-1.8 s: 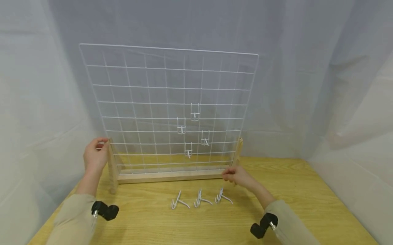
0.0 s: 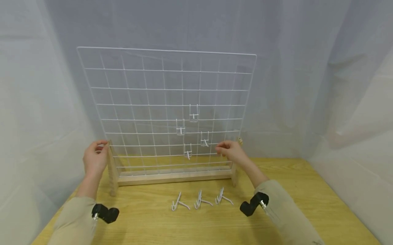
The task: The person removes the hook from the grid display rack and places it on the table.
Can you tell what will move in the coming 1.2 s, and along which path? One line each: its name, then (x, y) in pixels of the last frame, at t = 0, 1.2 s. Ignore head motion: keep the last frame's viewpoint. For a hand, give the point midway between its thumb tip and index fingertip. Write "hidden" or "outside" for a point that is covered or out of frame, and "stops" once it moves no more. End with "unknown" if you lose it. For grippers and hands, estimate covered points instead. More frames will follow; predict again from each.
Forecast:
right hand: (210, 147) (200, 140)

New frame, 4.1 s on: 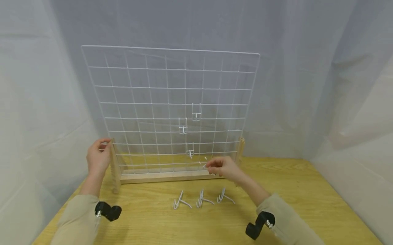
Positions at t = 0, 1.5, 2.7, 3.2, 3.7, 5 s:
white metal hook: (204, 165) (183, 205) (179, 213) stops
right hand: (202, 168) (183, 204) (179, 213) (179, 214) (180, 212) (186, 177)

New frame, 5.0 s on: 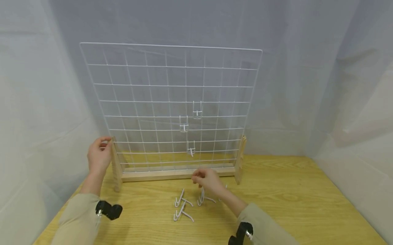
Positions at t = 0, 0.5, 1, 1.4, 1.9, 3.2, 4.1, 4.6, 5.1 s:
white metal hook: (191, 150) (191, 150) (191, 150) (191, 150) (190, 150) (191, 148) (196, 151) (201, 157) (205, 165)
right hand: (187, 176) (190, 162) (189, 152) (188, 148) (186, 148) (186, 149) (191, 153) (196, 159) (201, 167)

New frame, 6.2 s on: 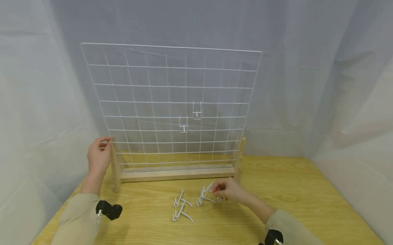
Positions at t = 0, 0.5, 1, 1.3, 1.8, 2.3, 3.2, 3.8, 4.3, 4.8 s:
white metal hook: (208, 189) (208, 200) (205, 206) (204, 209) (204, 212) stops
right hand: (208, 192) (208, 200) (205, 205) (203, 207) (202, 210) (202, 211) (204, 206) (206, 190) (203, 178) (198, 166)

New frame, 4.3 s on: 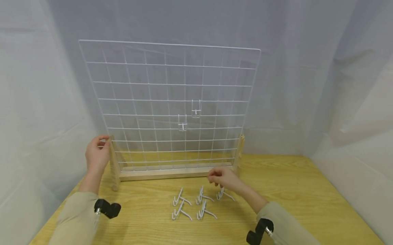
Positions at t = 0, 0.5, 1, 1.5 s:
right hand: (203, 177) (197, 165) (193, 153) (190, 144)

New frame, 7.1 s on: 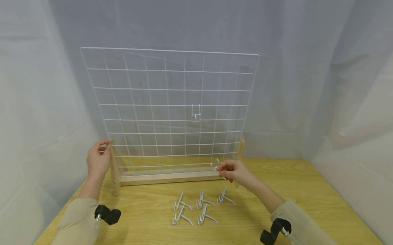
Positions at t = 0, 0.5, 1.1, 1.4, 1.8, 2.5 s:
white metal hook: (217, 168) (225, 179) (229, 196) (229, 206) (229, 212) (228, 213)
right hand: (213, 171) (222, 181) (227, 196) (228, 205) (227, 211) (226, 211)

